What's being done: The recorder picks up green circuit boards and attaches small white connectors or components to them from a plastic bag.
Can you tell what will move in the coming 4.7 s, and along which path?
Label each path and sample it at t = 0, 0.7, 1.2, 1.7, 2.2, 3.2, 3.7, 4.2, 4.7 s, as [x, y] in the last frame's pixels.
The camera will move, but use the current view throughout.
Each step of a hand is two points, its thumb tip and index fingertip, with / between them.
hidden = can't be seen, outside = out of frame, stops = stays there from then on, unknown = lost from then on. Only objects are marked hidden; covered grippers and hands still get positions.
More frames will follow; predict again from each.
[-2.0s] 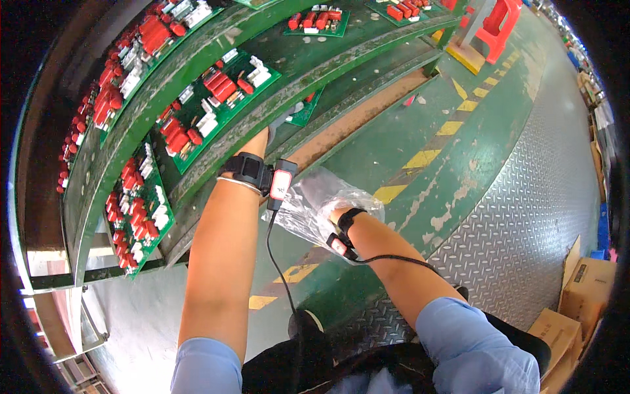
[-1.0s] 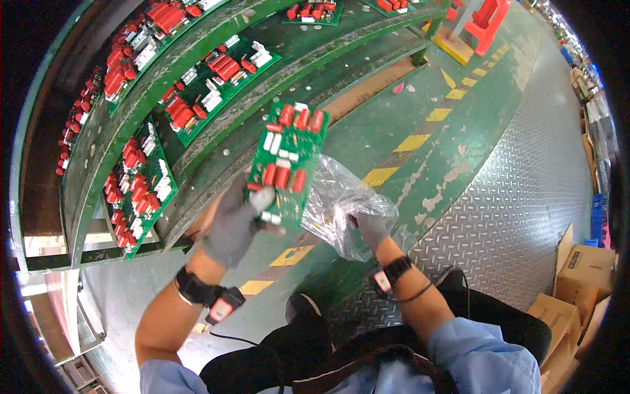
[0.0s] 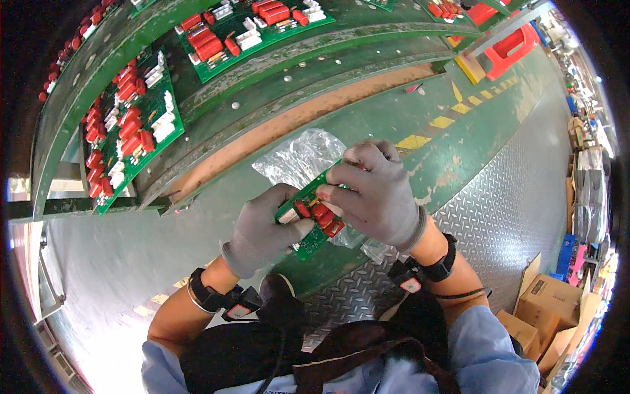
narrow green circuit board: [320, 209] [313, 217] [303, 215] [282, 199] [256, 194] [287, 211] [286, 224] stops
clear plastic bag of components: [313, 172] [313, 172] [313, 172] [313, 172] [333, 185] [315, 183] stops
left hand: [309, 224]/[302, 203] [312, 228]/[298, 203] [299, 233]/[287, 206] [254, 221]/[241, 196] [228, 214]/[226, 197] [253, 233]/[248, 210] [256, 245]/[252, 215] [253, 242]/[248, 213] [253, 241]/[246, 213]
right hand: [338, 206]/[335, 197] [334, 218]/[332, 205] [323, 214]/[317, 204] [421, 198]/[414, 186] [333, 194]/[335, 186] [385, 212]/[388, 205] [339, 198]/[344, 188] [332, 194]/[337, 185] [334, 192]/[336, 185]

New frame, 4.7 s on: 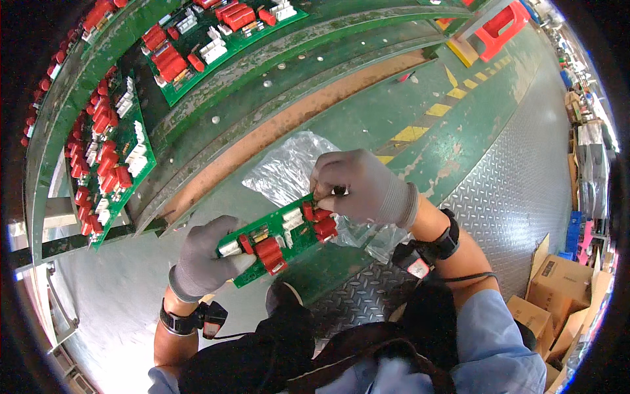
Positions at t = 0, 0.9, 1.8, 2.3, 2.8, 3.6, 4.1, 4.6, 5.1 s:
narrow green circuit board: [279, 237] [311, 222] outside hidden hidden hidden hidden hidden hidden
left hand: [249, 257]/[239, 229] [265, 269]/[260, 219] unknown
right hand: [329, 199]/[330, 192] [352, 163]/[342, 159] [509, 89]/[474, 72] [521, 93]/[509, 79] [519, 84]/[505, 68] [505, 101]/[486, 93] [454, 98]/[438, 96] [395, 143]/[387, 148] [388, 176]/[389, 171]

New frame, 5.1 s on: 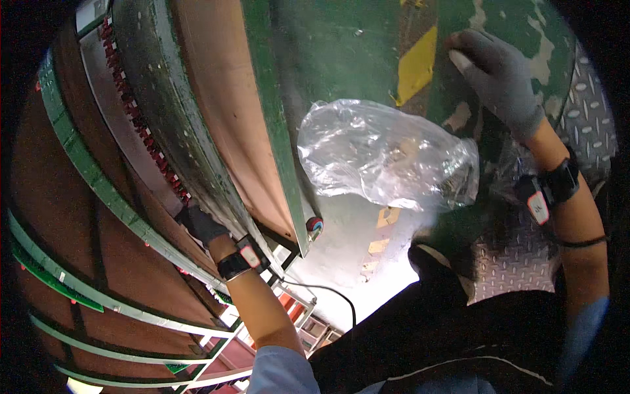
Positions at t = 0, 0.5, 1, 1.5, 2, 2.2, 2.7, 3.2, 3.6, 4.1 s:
large square green circuit board: hidden hidden hidden hidden hidden hidden [174, 188] [192, 197] [212, 197] [233, 209]
clear plastic bag of components: [386, 156] [386, 156] [386, 156] [386, 156] [386, 156] [386, 156] [386, 156] [386, 156] [386, 156] [389, 133]
left hand: [193, 198]/[195, 192] [195, 211]/[185, 200] [189, 227]/[183, 204] [187, 207]/[192, 192] [225, 196]/[214, 195] [221, 187]/[211, 186] [202, 189]/[195, 188] [207, 207]/[200, 204] [228, 209]/[217, 201] [263, 232]/[234, 225]
right hand: [461, 55]/[456, 43] [453, 51]/[448, 32] [233, 162]/[194, 157] [222, 157]/[201, 155] [222, 151]/[194, 150] [231, 162]/[201, 164] [232, 162]/[198, 167] [224, 129]/[185, 135] [263, 129]/[200, 140] [416, 146]/[415, 137]

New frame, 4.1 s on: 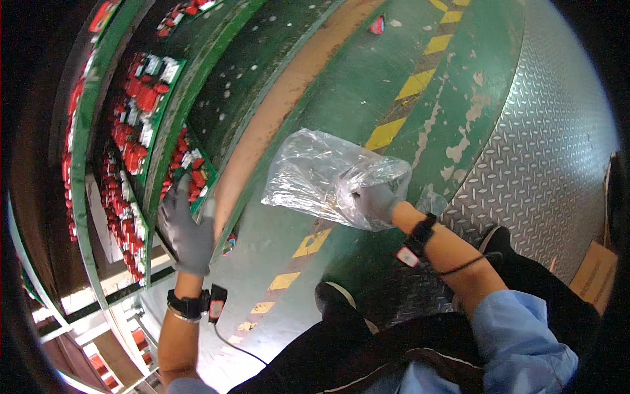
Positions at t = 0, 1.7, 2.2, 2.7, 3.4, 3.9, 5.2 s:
large square green circuit board: [186, 169] [199, 186] [199, 186] [199, 183] [201, 203] [216, 229] [216, 229]
clear plastic bag of components: [335, 179] [331, 178] [322, 183] [301, 195] [206, 268] stops
left hand: [207, 201]/[186, 179] [309, 195]/[319, 187] [253, 223]/[258, 214] [192, 185]/[202, 171] [199, 229]/[208, 209] [216, 256]/[227, 225] [210, 251]/[222, 220]
right hand: [350, 195]/[350, 192] [360, 198]/[361, 184] [378, 173]/[374, 175] [367, 181]/[364, 189] [369, 216]/[369, 214] [260, 249]/[249, 247] [267, 181]/[252, 177]

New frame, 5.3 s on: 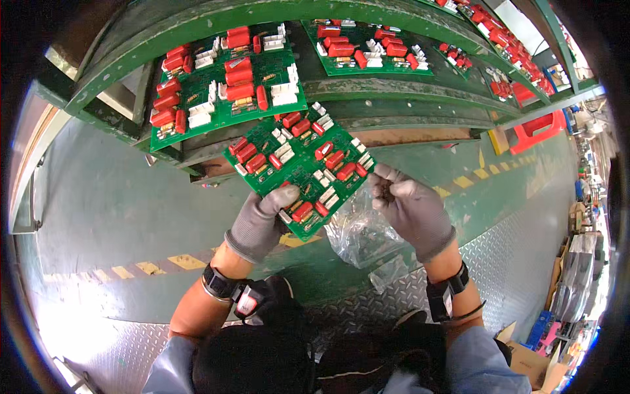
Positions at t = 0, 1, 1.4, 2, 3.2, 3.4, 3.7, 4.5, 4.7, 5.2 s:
large square green circuit board: [300, 169] [325, 206] [338, 217] [337, 216] [336, 213] [333, 212] [331, 213] [324, 210] stops
left hand: [296, 186]/[308, 168] [329, 244]/[335, 208] [340, 252]/[349, 227] [347, 254]/[351, 231] [321, 249]/[333, 213] [312, 243]/[329, 206] [319, 234]/[333, 209] [300, 247]/[314, 211] [301, 243]/[315, 207] [307, 249]/[316, 211]
right hand: [398, 186]/[378, 170] [370, 199]/[354, 200] [332, 221]/[331, 210] [329, 218]/[331, 214] [405, 183]/[396, 162] [386, 179]/[366, 174] [337, 211]/[323, 193] [414, 155]/[398, 161] [413, 164]/[398, 175] [377, 196]/[372, 186]

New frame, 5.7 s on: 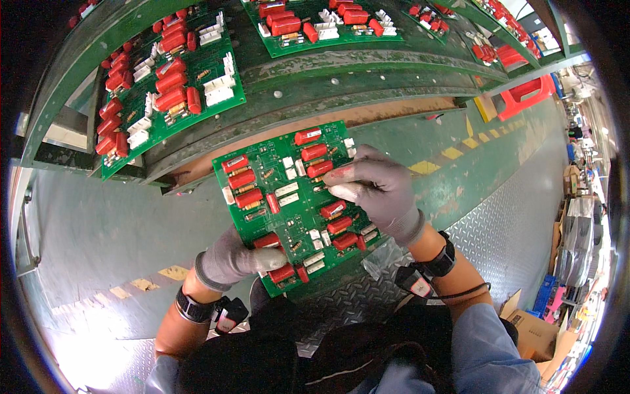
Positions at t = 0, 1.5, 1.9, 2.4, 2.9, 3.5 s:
large square green circuit board: [298, 205] [298, 209] [296, 201] [291, 199] [287, 195] [285, 197]
left hand: [282, 261]/[294, 211] [277, 263]/[286, 207] [269, 243]/[282, 205] [266, 240]/[276, 206] [253, 227]/[268, 190] [255, 224]/[273, 187]
right hand: [336, 191]/[333, 178] [336, 193]/[335, 184] [379, 154]/[370, 147] [382, 177]/[374, 152] [373, 199]/[370, 164] [345, 230]/[350, 223]

